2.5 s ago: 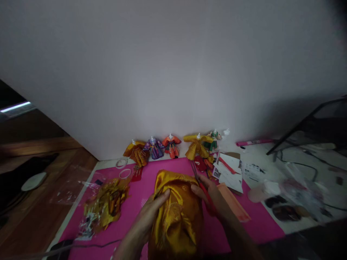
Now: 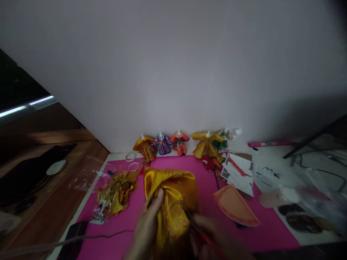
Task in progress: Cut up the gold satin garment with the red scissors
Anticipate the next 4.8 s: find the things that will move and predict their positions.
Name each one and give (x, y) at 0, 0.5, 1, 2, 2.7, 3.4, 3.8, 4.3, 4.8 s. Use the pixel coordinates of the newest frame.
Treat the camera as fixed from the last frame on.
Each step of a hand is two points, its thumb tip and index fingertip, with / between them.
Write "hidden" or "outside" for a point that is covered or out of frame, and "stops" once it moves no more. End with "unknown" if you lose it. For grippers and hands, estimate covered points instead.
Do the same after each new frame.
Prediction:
red-handled scissors: (200, 233) (196, 225) (196, 225) (198, 223) (198, 227) (199, 229) (199, 229) stops
left hand: (164, 187)/(164, 183) (163, 188)/(161, 184) (166, 187)/(163, 183) (169, 186)/(167, 186) (168, 188)/(166, 186) (168, 190)/(169, 188) (173, 194)/(174, 191) (175, 195)/(176, 191) (175, 195)/(177, 192)
right hand: (189, 248)/(190, 248) (182, 247)/(190, 247) (179, 244)/(183, 243) (206, 248)/(187, 241) (206, 252)/(187, 245) (199, 256)/(188, 248) (206, 251)/(190, 247) (201, 252)/(193, 249) (203, 252)/(196, 250)

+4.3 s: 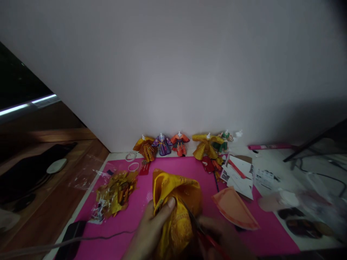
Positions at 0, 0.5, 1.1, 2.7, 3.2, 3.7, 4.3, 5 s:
right hand: (201, 253)/(192, 251) (203, 253)/(195, 251) (197, 249)/(194, 252) (198, 259)/(193, 256) (193, 249)/(192, 255) unknown

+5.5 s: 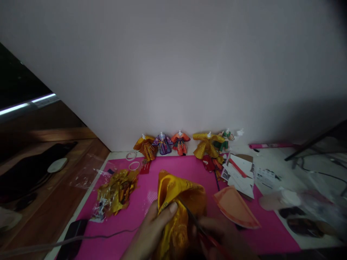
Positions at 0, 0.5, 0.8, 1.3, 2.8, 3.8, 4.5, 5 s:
gold satin garment: (181, 209) (180, 209) (180, 209) (180, 209) (169, 207) (182, 205) (177, 210) (182, 218)
red-handled scissors: (200, 228) (200, 229) (200, 229) (201, 230) (223, 216) (204, 184) (197, 188) (198, 187)
left hand: (175, 201)/(176, 200) (174, 201)/(176, 197) (174, 201)/(176, 196) (174, 201)/(176, 196) (169, 188)/(168, 189) (188, 197)/(188, 205) (182, 194)/(180, 203) (183, 221)/(187, 210)
right hand: (193, 248)/(191, 251) (197, 255)/(193, 250) outside/(194, 250) outside/(195, 251) (223, 237)/(206, 224) (195, 184)/(189, 176) (188, 198)/(185, 182) (192, 193)/(184, 185)

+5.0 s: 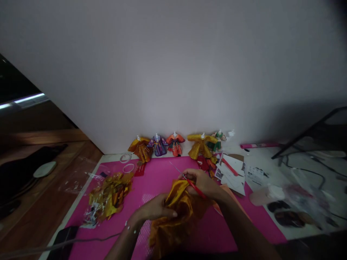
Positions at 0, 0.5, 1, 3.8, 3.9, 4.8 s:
gold satin garment: (177, 215) (185, 210) (179, 192) (178, 186) (178, 186) (176, 193)
red-handled scissors: (192, 185) (195, 179) (201, 161) (204, 153) (205, 153) (204, 163)
left hand: (178, 218)/(181, 209) (180, 214)/(182, 203) (158, 187)/(166, 184) (178, 187)/(176, 178) unknown
right hand: (186, 191)/(179, 183) (191, 187)/(181, 178) (195, 170)/(188, 162) (195, 150)/(193, 151) (195, 151)/(193, 152) (194, 165)/(194, 161)

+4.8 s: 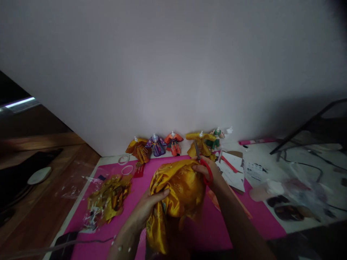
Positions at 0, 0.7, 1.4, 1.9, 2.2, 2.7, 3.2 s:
gold satin garment: (175, 195) (167, 201) (163, 200) stops
red-handled scissors: (203, 162) (214, 188) (196, 227) (194, 228) (191, 226) stops
left hand: (171, 189)/(171, 177) (162, 190)/(161, 180) (161, 187)/(163, 176) (163, 189)/(162, 176) (163, 193)/(161, 192) (163, 194)/(165, 187) (164, 194)/(167, 191)
right hand: (192, 165)/(192, 161) (218, 195)/(204, 191) (191, 252)/(180, 239) (191, 250)/(176, 237) (187, 251)/(173, 241) (185, 251)/(173, 242) (186, 253)/(176, 242)

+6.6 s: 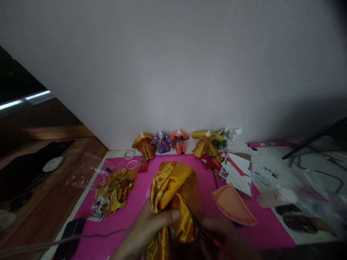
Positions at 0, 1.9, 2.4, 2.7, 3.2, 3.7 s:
gold satin garment: (173, 204) (172, 204) (172, 203) (172, 203) (171, 202) (164, 203)
red-handled scissors: (205, 231) (209, 235) (208, 234) (209, 234) (209, 233) (224, 210)
left hand: (182, 212)/(180, 189) (180, 212)/(175, 209) (179, 212)/(177, 205) (178, 212)/(177, 201) (180, 210)/(180, 191) (169, 193)/(172, 181)
right hand: outside/(184, 241) outside/(194, 256) outside/(201, 259) outside/(201, 259) outside/(194, 249) (215, 221)/(206, 211)

